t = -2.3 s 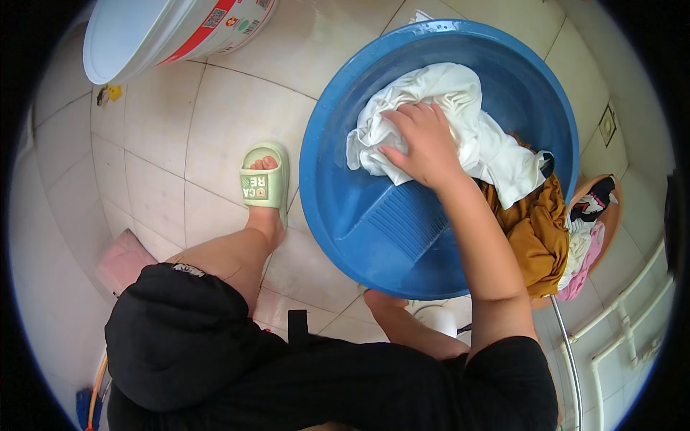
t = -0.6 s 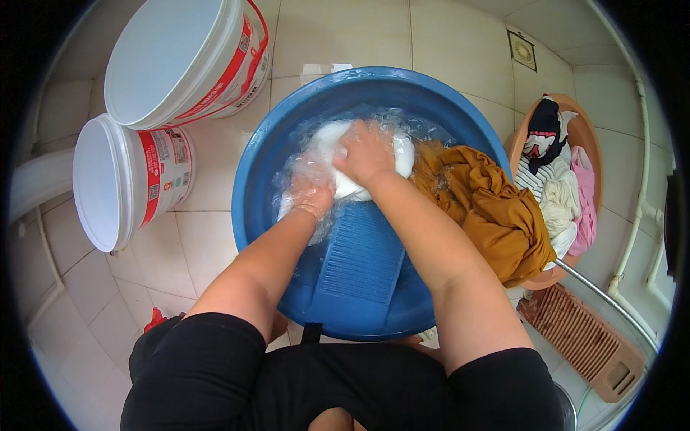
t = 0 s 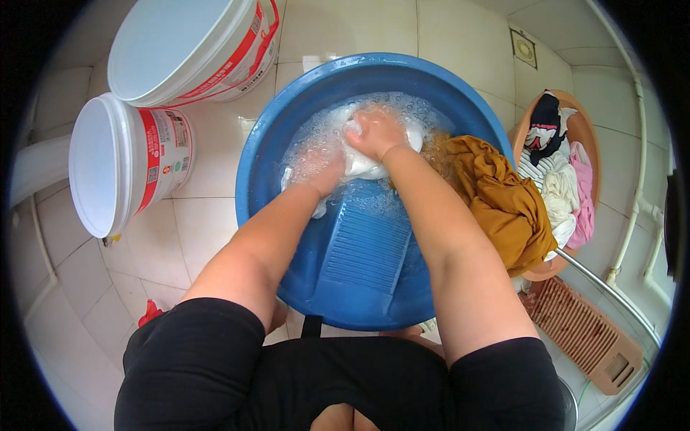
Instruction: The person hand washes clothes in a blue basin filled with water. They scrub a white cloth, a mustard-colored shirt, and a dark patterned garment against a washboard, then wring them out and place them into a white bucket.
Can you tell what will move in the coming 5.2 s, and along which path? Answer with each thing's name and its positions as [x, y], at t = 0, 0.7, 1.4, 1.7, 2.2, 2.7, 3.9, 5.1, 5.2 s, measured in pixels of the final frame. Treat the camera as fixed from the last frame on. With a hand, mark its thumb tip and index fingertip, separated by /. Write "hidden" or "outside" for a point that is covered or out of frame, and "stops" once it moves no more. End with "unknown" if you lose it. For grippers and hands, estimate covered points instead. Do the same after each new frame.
white cloth garment: [351, 151] [357, 199] [343, 167] [342, 158] [345, 155] [335, 168] [367, 226] [350, 230] [352, 226]
left hand: [345, 161]/[335, 140] [351, 194]/[350, 179] [328, 176]/[308, 142] [342, 176]/[337, 145] [345, 158]/[336, 131] [346, 147]/[331, 119] [359, 260]/[357, 252] [365, 238]/[358, 229] [366, 227]/[357, 220]
right hand: [346, 134]/[356, 119] [380, 199]/[397, 172] [383, 145]/[391, 118] [349, 152]/[352, 122] [345, 145]/[357, 115] [349, 126]/[359, 117] [357, 278]/[363, 260] [360, 247]/[367, 238] [361, 237]/[366, 232]

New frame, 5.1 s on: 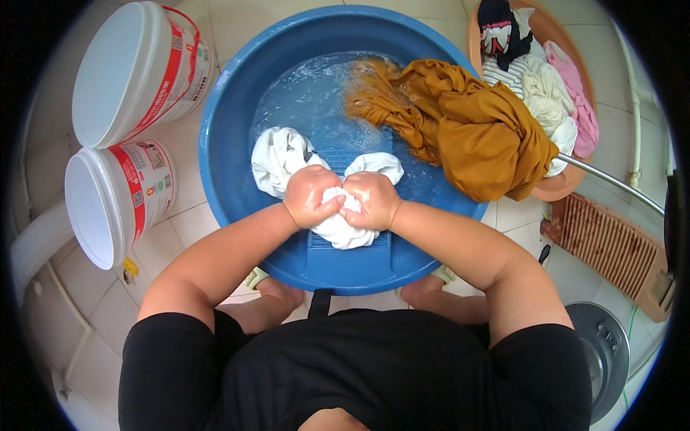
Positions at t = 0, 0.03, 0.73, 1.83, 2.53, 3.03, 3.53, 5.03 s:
white cloth garment: [327, 192] [327, 188] [312, 110] [325, 105] [305, 174] [198, 117] [213, 183] [312, 103]
left hand: [342, 196]/[335, 189] [340, 184]/[332, 181] [305, 161]/[301, 131] [301, 171]/[286, 161] [263, 283]/[265, 245] [191, 190]/[182, 163] [183, 189]/[191, 142] [303, 143]/[297, 134]
right hand: [341, 206]/[347, 196] [339, 195]/[345, 189] [306, 115]/[310, 90] [354, 162]/[364, 158] [364, 165]/[356, 154] unknown

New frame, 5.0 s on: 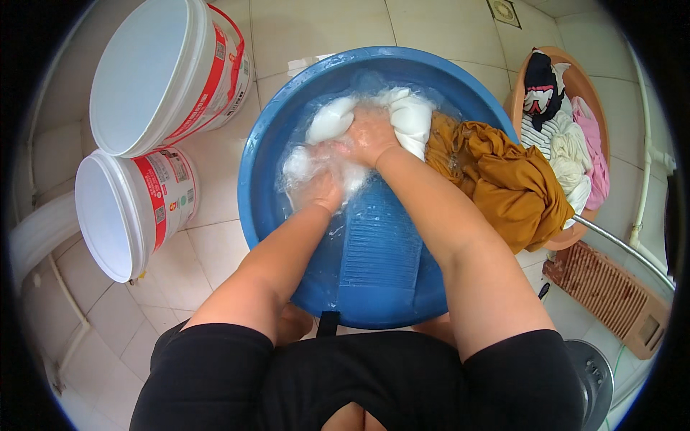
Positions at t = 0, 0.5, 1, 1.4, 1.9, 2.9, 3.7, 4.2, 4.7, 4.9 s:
white cloth garment: [350, 135] [347, 137] [372, 211] [359, 222] [354, 222] [360, 183] [336, 149] [340, 145] [383, 213] [395, 227]
left hand: [337, 174]/[330, 163] [337, 160]/[337, 148] [385, 194]/[383, 174] [385, 243]/[388, 224] [378, 261]/[379, 254] [351, 162]/[341, 146] [343, 180]/[326, 155] [349, 162]/[332, 128] [395, 251]/[397, 212] [372, 237]/[403, 216]
right hand: [332, 140]/[352, 115] [338, 139]/[359, 115] [417, 196]/[418, 193] [381, 255]/[385, 241] [376, 274]/[382, 252] [381, 163]/[390, 164] [356, 134]/[363, 116] [349, 150]/[361, 143] [430, 185]/[409, 191] [452, 169]/[404, 162]

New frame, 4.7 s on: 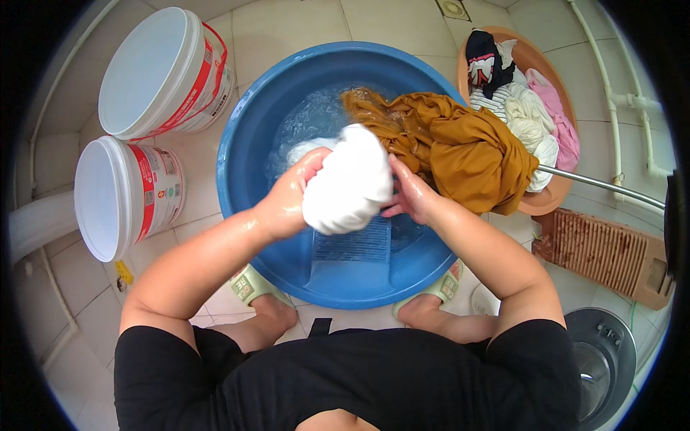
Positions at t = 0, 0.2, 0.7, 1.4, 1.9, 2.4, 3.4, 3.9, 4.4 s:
white cloth garment: [345, 181] [354, 185] [349, 187] [356, 192] [358, 180] [357, 214] [322, 168] [329, 141] [323, 145]
left hand: [349, 194]/[349, 163] [323, 174]/[354, 163] [326, 154]/[319, 141] [350, 178]/[345, 171] [350, 165]/[342, 160] [350, 231]/[348, 214] [271, 167]/[282, 185] [319, 175]/[308, 142] [319, 168]/[312, 148]
right hand: [390, 158]/[375, 172] [404, 135]/[361, 137] [361, 163]/[365, 157] [356, 192]/[367, 173] [351, 180]/[364, 163] [352, 242]/[352, 219] [353, 137]/[357, 124] [321, 145]/[312, 125] [334, 128]/[332, 113]

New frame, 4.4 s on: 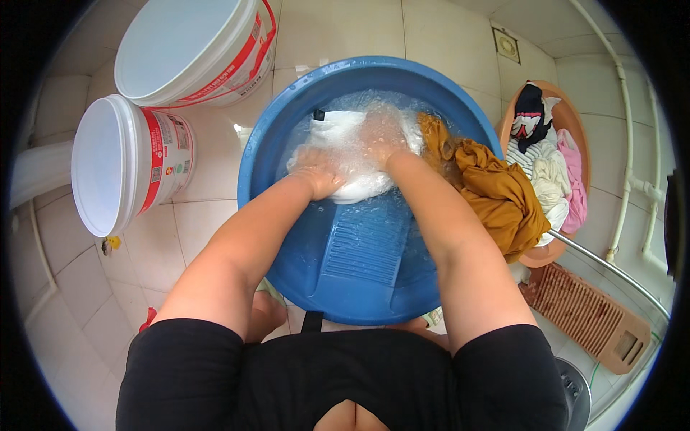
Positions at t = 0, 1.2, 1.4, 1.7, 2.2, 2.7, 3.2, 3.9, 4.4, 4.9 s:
white cloth garment: [350, 153] [373, 213] [365, 216] [373, 233] [371, 240] [364, 245] [366, 231] [365, 169] [352, 152] [351, 144]
left hand: [341, 176]/[337, 152] [347, 178]/[353, 155] [367, 186]/[363, 164] [367, 236]/[369, 218] [365, 246]/[359, 233] [355, 284]/[354, 244] [363, 235]/[358, 215] [294, 145]/[283, 138] [337, 178]/[337, 144] [345, 160]/[347, 128]
right hand: [366, 139]/[367, 122] [402, 179]/[397, 179] [372, 223]/[382, 200] [369, 253]/[377, 231] [361, 260]/[371, 239] [357, 286]/[368, 251] [361, 242]/[369, 226] [423, 154]/[433, 134] [354, 161]/[352, 130] [361, 141]/[366, 123]

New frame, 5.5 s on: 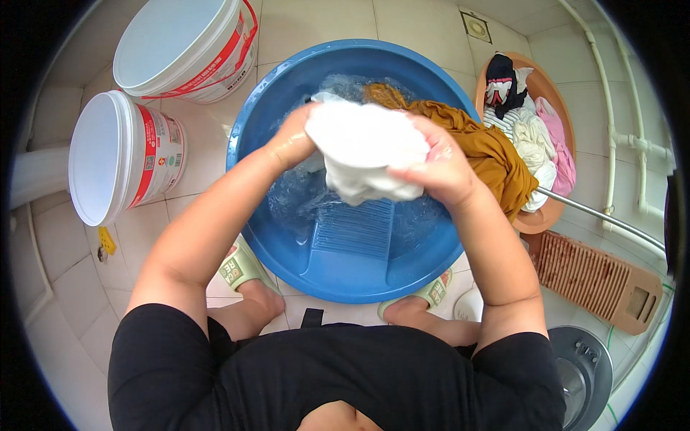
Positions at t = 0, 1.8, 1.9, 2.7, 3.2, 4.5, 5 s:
white cloth garment: [364, 149] [355, 213] [353, 215] [368, 203] [339, 138] [336, 120] [357, 192]
left hand: [332, 119]/[334, 101] [350, 262]/[350, 222] [350, 262]/[350, 224] [375, 185]/[363, 174] [287, 121]/[269, 127] [316, 125]/[322, 113] [277, 237]/[335, 199]
right hand: [395, 164]/[378, 129] [356, 264]/[360, 224] [355, 264]/[359, 227] [373, 181]/[373, 175] [419, 113]/[409, 128] [372, 140]/[370, 141] [417, 130]/[357, 112]

